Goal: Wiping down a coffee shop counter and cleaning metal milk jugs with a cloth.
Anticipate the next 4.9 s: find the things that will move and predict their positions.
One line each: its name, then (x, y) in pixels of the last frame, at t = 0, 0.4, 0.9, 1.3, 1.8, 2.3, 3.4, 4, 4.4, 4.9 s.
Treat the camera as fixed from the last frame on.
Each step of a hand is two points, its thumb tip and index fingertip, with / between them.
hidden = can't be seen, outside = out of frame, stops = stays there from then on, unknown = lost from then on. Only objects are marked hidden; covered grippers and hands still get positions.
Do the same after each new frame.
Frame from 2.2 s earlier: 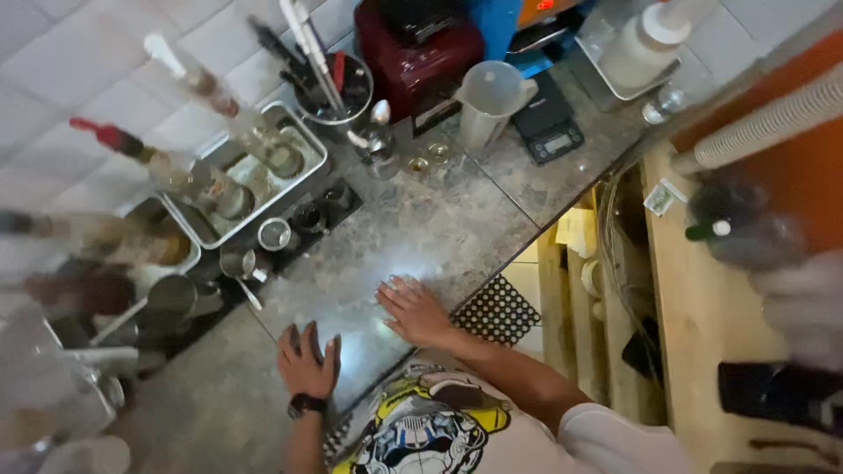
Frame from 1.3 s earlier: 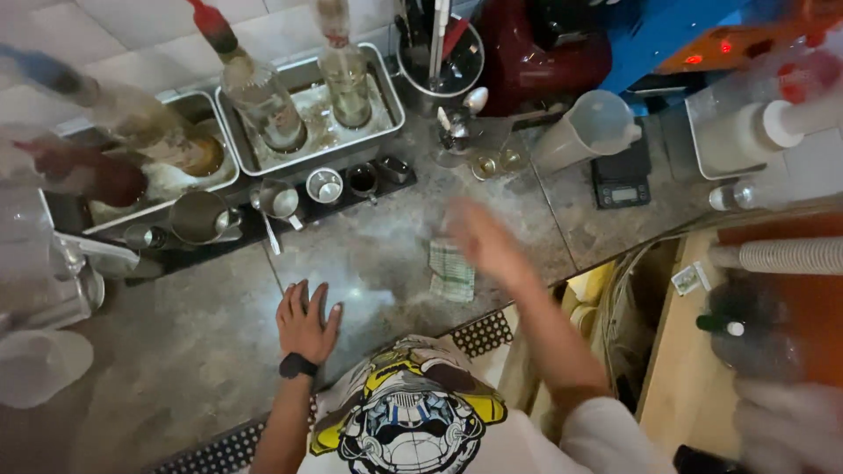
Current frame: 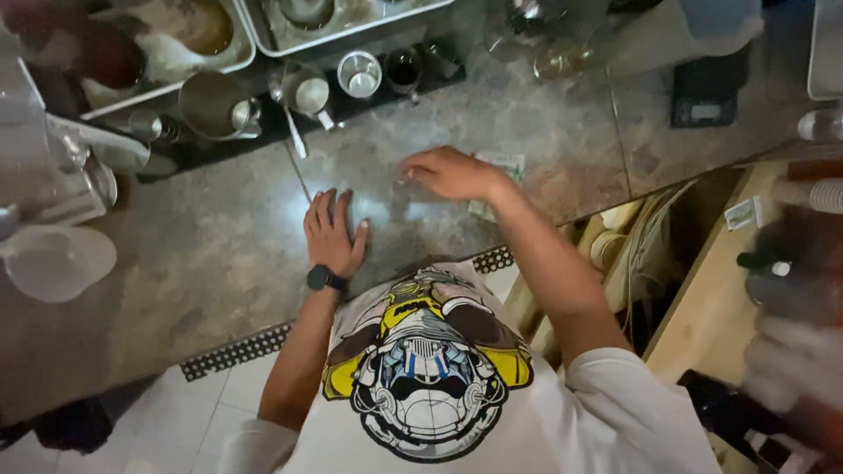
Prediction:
green and white checked cloth: (501, 182) (492, 183) (448, 164) (427, 194) (349, 236) (337, 215) (341, 261) (363, 209) (543, 165) (570, 178)
left hand: (365, 219)/(350, 192) (361, 222)/(347, 195) (319, 229)/(302, 203) (306, 229)/(295, 203) (308, 233)/(296, 207) (300, 230)/(288, 202) (303, 232)/(294, 202) (313, 231)/(303, 202) (323, 226)/(313, 198) (330, 218)/(321, 194)
right hand: (411, 169)/(401, 173) (482, 178)/(487, 162) (421, 177)/(441, 161) (402, 210)/(415, 180) (332, 247)/(338, 209) (311, 224)/(324, 184) (333, 262)/(334, 238) (350, 212)/(347, 187) (514, 159)/(547, 135) (541, 175)/(559, 151)

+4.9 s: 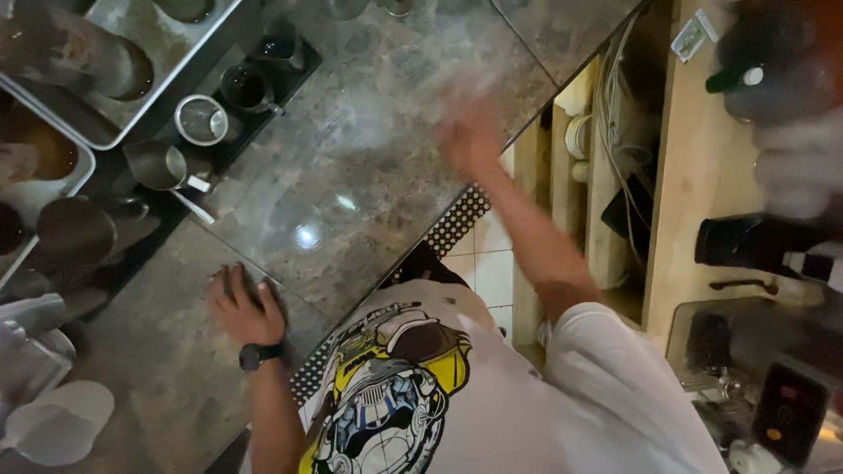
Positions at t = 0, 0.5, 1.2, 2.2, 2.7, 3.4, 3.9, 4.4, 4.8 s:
green and white checked cloth: (469, 112) (357, 246) (353, 226) (374, 74) (363, 89) (381, 205) (317, 257) (246, 309) (338, 220)
left hand: (262, 281)/(239, 265) (268, 280)/(245, 263) (260, 280)/(237, 264) (259, 283)/(237, 264) (256, 283)/(232, 269) (267, 306)/(228, 276) (205, 340)/(169, 327) (194, 351)/(171, 331) (197, 353)/(173, 334)
right hand: (444, 118)/(449, 83) (341, 274)/(325, 248) (340, 250)/(318, 226) (344, 104)/(350, 58) (343, 123)/(344, 73) (365, 222)/(357, 186) (304, 289)/(282, 255) (231, 336)/(204, 309) (313, 232)/(321, 198)

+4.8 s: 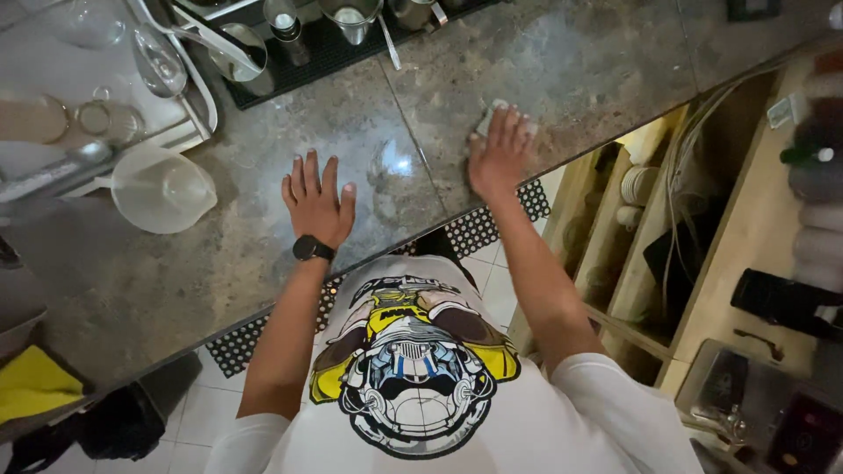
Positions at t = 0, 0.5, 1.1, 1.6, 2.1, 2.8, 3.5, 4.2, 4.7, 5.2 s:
green and white checked cloth: (503, 132) (472, 137) (486, 134) (507, 127) (442, 120) (364, 115) (397, 141) (523, 114) (601, 103) (577, 125)
left hand: (351, 183)/(336, 157) (351, 184)/(335, 157) (353, 186)/(335, 158) (355, 182)/(335, 158) (432, 161)/(419, 129) (401, 122)/(378, 91) (430, 154)/(407, 124) (528, 125)/(528, 90) (383, 161)/(360, 138) (380, 167)/(352, 144)
right hand: (474, 135)/(500, 106) (441, 152)/(459, 115) (460, 143)/(474, 110) (482, 134)/(492, 100) (465, 114)/(475, 78) (529, 129)/(549, 103) (534, 132)/(553, 107) (533, 132)/(558, 103) (608, 100)/(617, 91) (560, 141)/(561, 121)

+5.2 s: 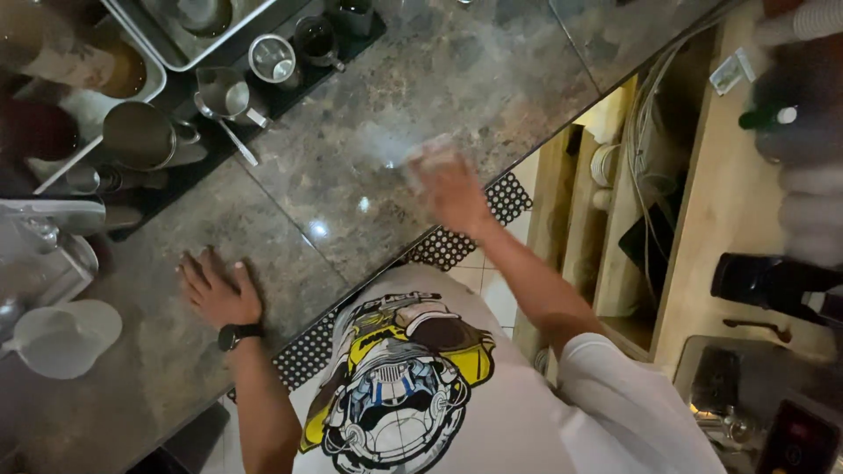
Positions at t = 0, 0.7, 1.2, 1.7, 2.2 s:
green and white checked cloth: (436, 165) (481, 97) (458, 151) (423, 180) (430, 145)
right hand: (421, 186)/(420, 163) (463, 117)/(462, 91) (448, 166)/(441, 142) (405, 195)/(404, 170) (414, 159)/(409, 146)

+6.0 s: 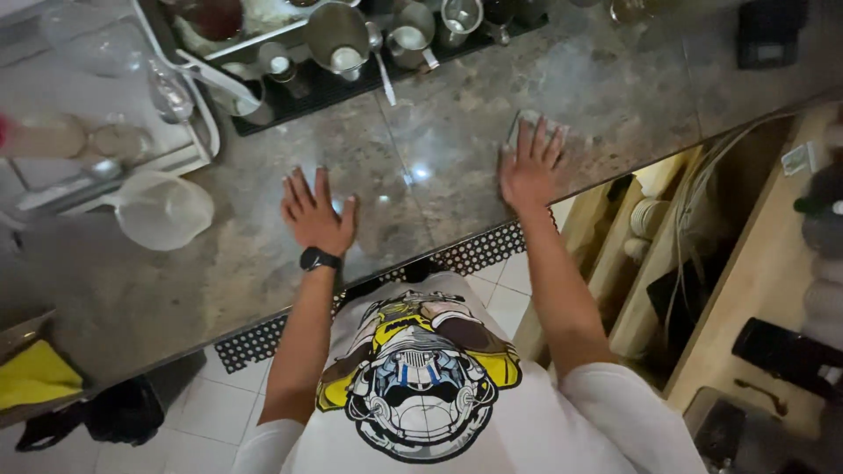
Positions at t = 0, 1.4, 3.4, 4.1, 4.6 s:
green and white checked cloth: (535, 141) (407, 183) (312, 164) (338, 150) (365, 188)
left hand: (358, 199)/(324, 169) (242, 259)/(214, 237) (248, 256)/(231, 236) (254, 257)/(229, 237) (247, 261)/(222, 242)
right hand: (499, 153)/(514, 126) (380, 206)/(391, 184) (288, 184)/(286, 154) (307, 175)/(314, 146) (336, 203)/(351, 182)

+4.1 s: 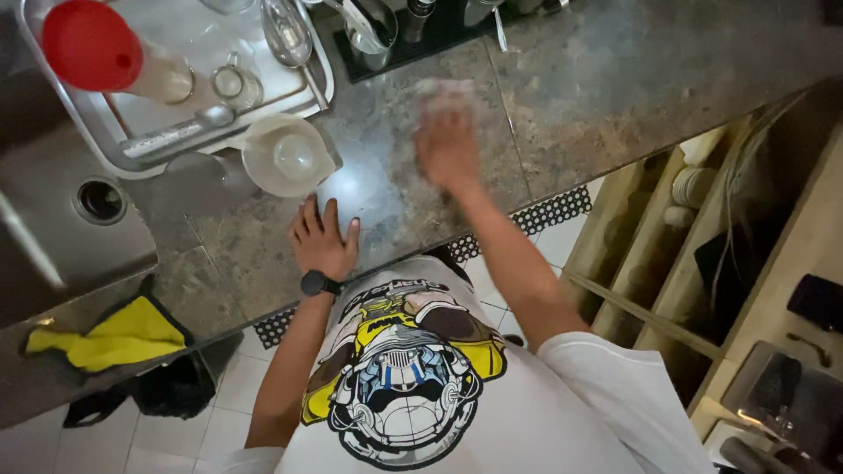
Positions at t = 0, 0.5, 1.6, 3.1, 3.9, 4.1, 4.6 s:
green and white checked cloth: (445, 108) (462, 150) (509, 111) (479, 185) (561, 165) (529, 152) (545, 151)
left hand: (359, 221)/(335, 200) (355, 224)/(330, 205) (400, 182)/(384, 156) (405, 167)/(390, 134) (399, 167)/(387, 135) (399, 168)/(387, 136) (406, 169)/(390, 137)
right hand: (413, 134)/(419, 105) (431, 167)/(446, 144) (480, 135)/(486, 102) (460, 200)/(454, 171) (525, 176)/(541, 148) (498, 165)/(512, 139) (511, 163)/(528, 131)

